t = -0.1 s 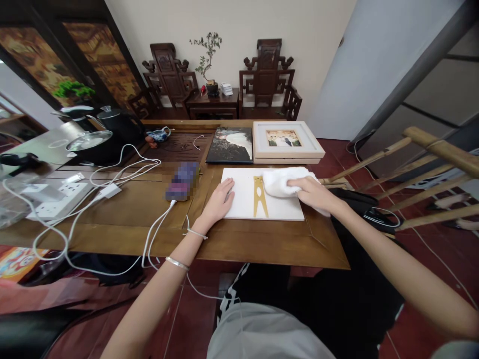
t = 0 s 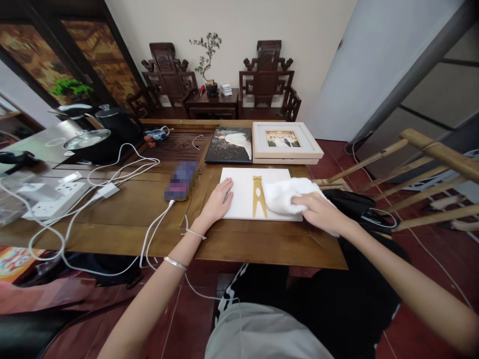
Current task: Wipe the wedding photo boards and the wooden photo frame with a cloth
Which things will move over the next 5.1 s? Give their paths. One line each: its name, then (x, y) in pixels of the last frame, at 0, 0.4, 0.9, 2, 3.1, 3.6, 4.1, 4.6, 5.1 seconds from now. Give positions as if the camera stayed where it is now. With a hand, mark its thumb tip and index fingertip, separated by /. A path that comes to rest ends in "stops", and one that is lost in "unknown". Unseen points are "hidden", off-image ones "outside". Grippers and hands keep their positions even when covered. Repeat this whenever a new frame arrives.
white fluffy cloth: (295, 198) (295, 205) (265, 175) (260, 180) (247, 180) (263, 197) (241, 171) (284, 175) (294, 212)
left hand: (232, 193)/(236, 183) (231, 193)/(236, 181) (232, 192)/(236, 181) (230, 192)/(235, 181) (216, 178)/(223, 170) (233, 188)/(235, 179) (232, 192)/(235, 183) stops
right hand: (308, 212)/(296, 215) (309, 220)/(292, 221) (265, 193)/(247, 184) (261, 199)/(242, 194) (239, 199)/(227, 195) (268, 216)/(248, 211) (230, 172)/(222, 174) (286, 174)/(280, 176) (316, 235)/(293, 233)

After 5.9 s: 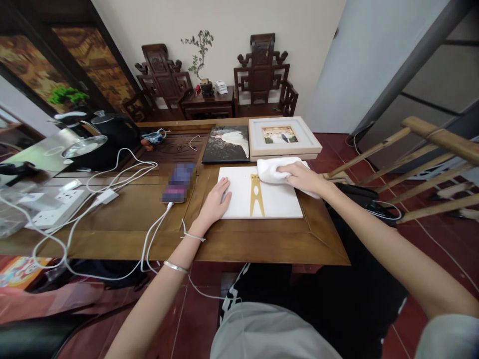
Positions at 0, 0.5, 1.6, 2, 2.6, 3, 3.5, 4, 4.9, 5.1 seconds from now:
white fluffy cloth: (285, 172) (291, 212) (264, 216) (259, 174) (261, 217) (255, 183) (244, 195) (258, 180) (279, 170) (288, 181)
left hand: (230, 192)/(232, 182) (230, 193)/(232, 182) (228, 192)/(232, 181) (229, 192)/(233, 180) (227, 192)/(233, 181) (229, 192)/(233, 180) (212, 179)/(222, 169) (230, 192)/(233, 182) stops
right hand: (291, 179)/(279, 180) (318, 227)/(301, 232) (275, 241)/(248, 240) (260, 189)/(241, 185) (258, 240)/(243, 239) (258, 200)/(239, 196) (240, 216)/(226, 217) (254, 194)/(242, 192) (280, 169)/(273, 174) (295, 188)/(279, 189)

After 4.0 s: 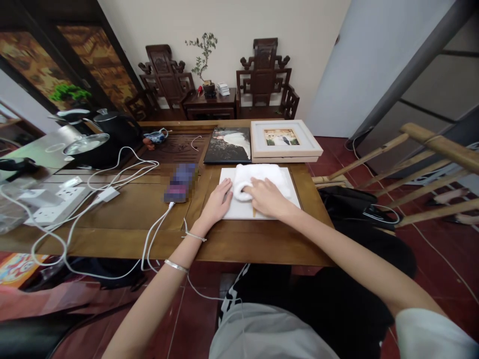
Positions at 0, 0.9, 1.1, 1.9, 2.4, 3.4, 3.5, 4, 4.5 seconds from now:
white fluffy cloth: (260, 182) (280, 172) (289, 183) (283, 170) (300, 220) (292, 198) (297, 214) (279, 175) (267, 208)
right hand: (256, 195)/(244, 192) (282, 170)/(274, 175) (296, 190)/(280, 190) (289, 177)/(273, 175) (317, 244)/(287, 242) (308, 214)/(288, 215) (317, 233)/(296, 236) (283, 177)/(265, 174) (269, 230)/(247, 228)

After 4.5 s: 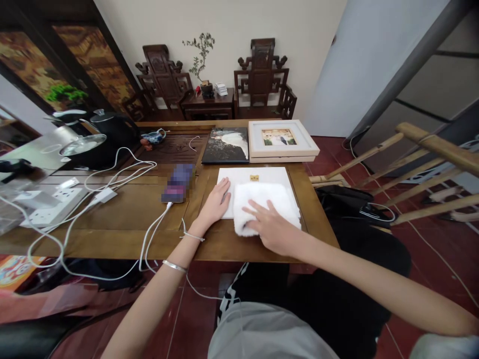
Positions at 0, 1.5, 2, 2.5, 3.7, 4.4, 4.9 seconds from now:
white fluffy cloth: (264, 207) (252, 172) (259, 170) (293, 211) (293, 212) (263, 179) (264, 215)
right hand: (267, 229)/(245, 227) (246, 178)/(233, 176) (259, 167)/(250, 170) (312, 230)/(292, 234) (317, 227)/(291, 221) (262, 197)/(244, 190) (270, 239)/(243, 234)

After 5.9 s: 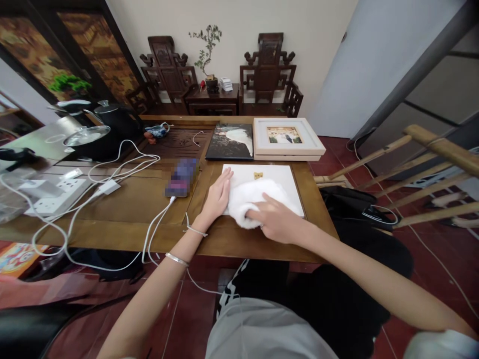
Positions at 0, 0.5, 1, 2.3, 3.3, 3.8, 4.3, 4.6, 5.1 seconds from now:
white fluffy cloth: (258, 201) (245, 168) (281, 172) (290, 178) (262, 173) (264, 210) (259, 172) (248, 200) (263, 171)
left hand: (231, 180)/(236, 172) (234, 190)/(238, 181) (233, 191)/(238, 181) (233, 190)/(237, 181) (232, 187)/(237, 179) (232, 190)/(238, 180) (228, 180)/(232, 171) (219, 176)/(226, 166) (233, 189)/(237, 181)
right hand: (265, 221)/(245, 218) (237, 171)/(227, 172) (285, 172)/(274, 172) (298, 192)/(283, 191) (261, 190)/(242, 182) (271, 235)/(246, 231) (251, 187)/(235, 181) (251, 222)/(234, 226) (259, 179)/(246, 176)

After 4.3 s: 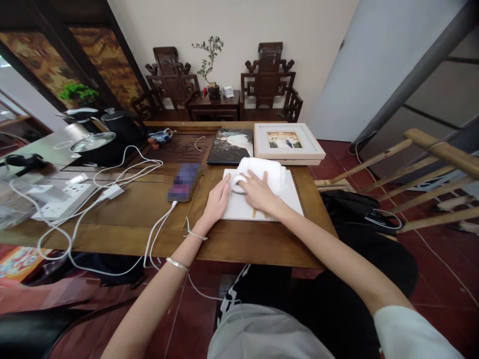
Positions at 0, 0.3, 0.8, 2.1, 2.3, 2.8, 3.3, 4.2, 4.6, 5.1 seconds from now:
white fluffy cloth: (259, 177) (249, 204) (264, 175) (298, 209) (291, 184) (295, 198) (293, 194) (264, 202) (251, 180) (264, 191)
left hand: (229, 184)/(232, 176) (220, 181)/(227, 170) (234, 193)/(238, 185) (233, 194)/(238, 186) (233, 194)/(237, 186) (233, 194)/(237, 186) (233, 194)/(238, 185) (233, 194)/(237, 185) (223, 182)/(229, 171) (234, 189)/(237, 181)
right hand: (251, 191)/(236, 185) (252, 226)/(234, 231) (259, 183)/(246, 180) (318, 227)/(302, 232) (302, 196)/(286, 197) (299, 219)/(278, 213) (302, 203)/(281, 200) (267, 221)/(245, 218) (241, 200)/(228, 195) (266, 204)/(253, 205)

